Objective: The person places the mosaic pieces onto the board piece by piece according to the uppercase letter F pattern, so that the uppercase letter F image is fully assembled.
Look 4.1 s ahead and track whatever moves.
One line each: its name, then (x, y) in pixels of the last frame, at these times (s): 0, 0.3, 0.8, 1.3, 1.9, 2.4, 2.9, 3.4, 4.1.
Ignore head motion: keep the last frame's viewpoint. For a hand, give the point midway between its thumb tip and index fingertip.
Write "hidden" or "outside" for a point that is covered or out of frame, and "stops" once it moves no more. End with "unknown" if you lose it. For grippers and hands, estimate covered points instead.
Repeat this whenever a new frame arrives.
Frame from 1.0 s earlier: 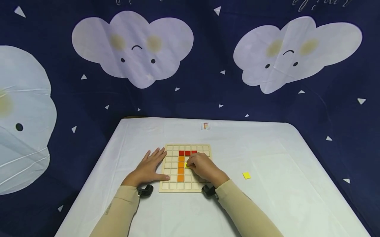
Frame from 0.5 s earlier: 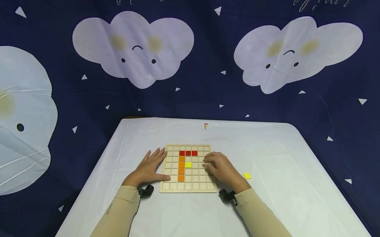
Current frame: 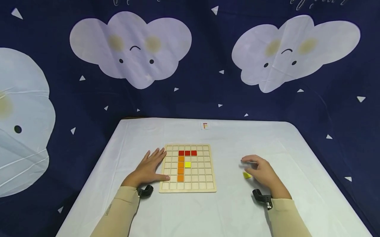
yellow square tile: (247, 175) (247, 175) (245, 177) (235, 174) (225, 167) (208, 162) (196, 164) stops
right hand: (243, 166) (247, 177) (246, 179) (238, 176) (227, 169) (211, 165) (198, 167) (195, 167) (200, 162)

